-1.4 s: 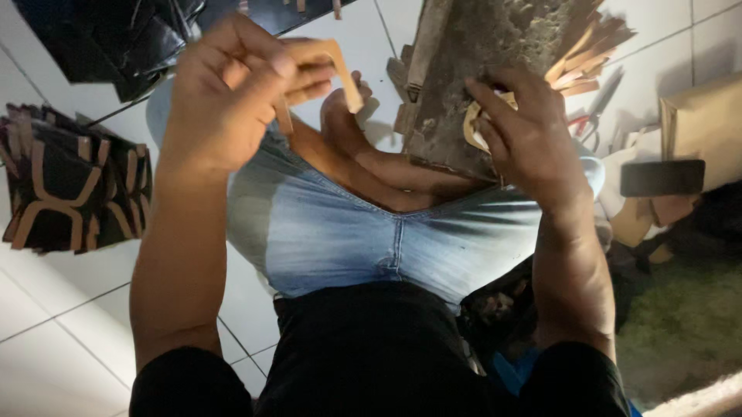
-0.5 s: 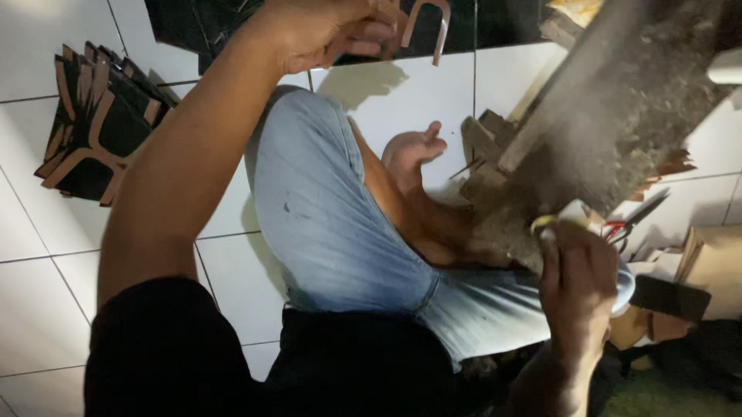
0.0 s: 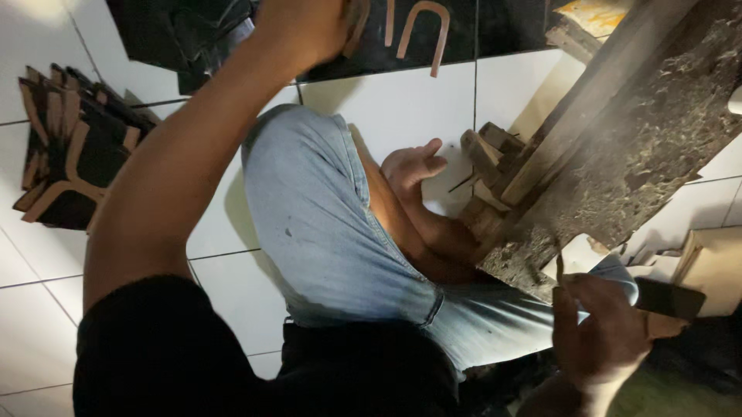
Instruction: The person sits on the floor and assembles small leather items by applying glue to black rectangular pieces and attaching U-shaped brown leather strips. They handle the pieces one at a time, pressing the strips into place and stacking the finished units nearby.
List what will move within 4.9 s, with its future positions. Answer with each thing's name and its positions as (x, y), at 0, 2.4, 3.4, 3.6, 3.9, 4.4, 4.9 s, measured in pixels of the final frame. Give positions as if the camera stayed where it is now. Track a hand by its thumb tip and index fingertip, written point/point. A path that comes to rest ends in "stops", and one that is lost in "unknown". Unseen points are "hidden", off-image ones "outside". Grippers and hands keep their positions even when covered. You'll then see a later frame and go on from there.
brown U-shaped leather strip: (357, 23) outside outside outside outside hidden hidden
brown U-shaped leather strip: (560, 264) (431, 7) stops
brown U-shaped leather strip: hidden outside (531, 320) (542, 313) (549, 324) (504, 304) (562, 284)
brown U-shaped leather strip: hidden outside (529, 319) (540, 312) (544, 324) (500, 303) (480, 270)
left hand: (364, 21)/(346, 28) (472, 29)/outside (524, 305)/(555, 321) (527, 313)/(558, 321) (534, 330)/(555, 324) (499, 306)/(503, 300) (401, 250)/(407, 255)
right hand: (558, 281)/(568, 283) outside (546, 305)/(549, 287) (545, 311)/(547, 293) (543, 319)/(548, 314) (495, 302)/(521, 315) (657, 323)/(639, 323)

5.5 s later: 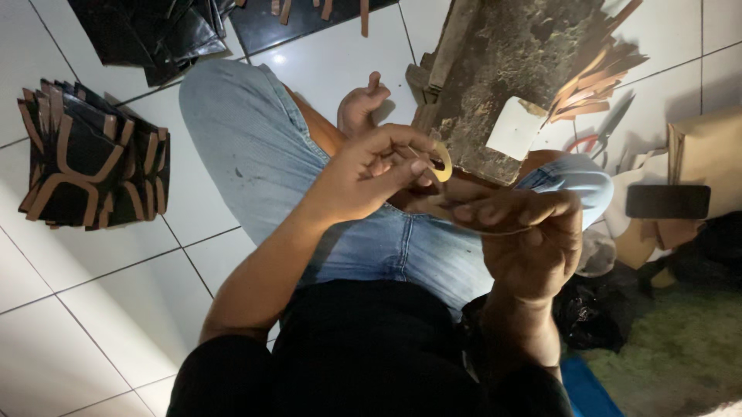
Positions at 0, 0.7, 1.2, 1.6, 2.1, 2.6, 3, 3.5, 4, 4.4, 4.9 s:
brown U-shaped leather strip: (464, 218) (416, 158) (436, 92) (430, 84) (442, 107) (432, 34) outside (344, 5) (373, 3) stops
brown U-shaped leather strip: (441, 164) (399, 150) (324, 99) (368, 73) (353, 76) (218, 94) (200, 93) (197, 54) outside (265, 19) outside
left hand: (420, 169)/(434, 140) (386, 150)/(377, 94) (268, 108)/(268, 95) (354, 132)/(362, 83) (319, 52)/(325, 43) (188, 90)/(198, 91) (164, 99)/(162, 89) (161, 45)/(168, 37) outside outside/(339, 1) outside
right hand: (553, 232)/(537, 204) (409, 164)/(413, 150) (485, 81)/(474, 82) (481, 65)/(471, 56) (440, 113)/(445, 104) (428, 28)/(425, 18) outside outside outside outside unknown

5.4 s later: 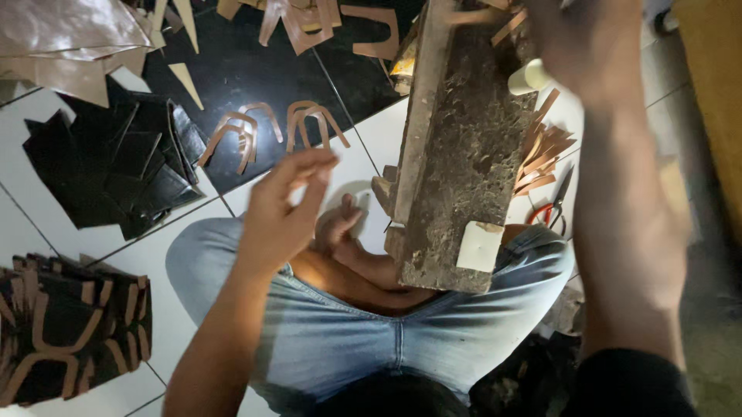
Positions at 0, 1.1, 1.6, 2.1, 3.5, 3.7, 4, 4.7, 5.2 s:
brown U-shaped leather strip: (475, 17) (450, 323) (449, 322) (436, 314) (419, 316) (473, 250) (487, 264) (519, 282) (521, 312)
brown U-shaped leather strip: (475, 17) (446, 325) (446, 322) (434, 316) (416, 317) (424, 256) (474, 292) (443, 268) (459, 309)
left hand: (327, 174)/(331, 155) (445, 333)/(443, 317) (437, 338)/(444, 316) (424, 330)/(427, 318) (413, 325)/(409, 318) (363, 294)/(362, 293) (377, 297)/(376, 269) (434, 280)/(415, 251) (462, 304)/(461, 254)
right hand: outside/(539, 1) (464, 332)/(462, 320) (451, 322)/(464, 327) (440, 313)/(453, 311) (431, 304)/(441, 302) (561, 222)/(563, 227) (517, 269)/(505, 254) (561, 290)/(550, 270) (571, 319)/(560, 300)

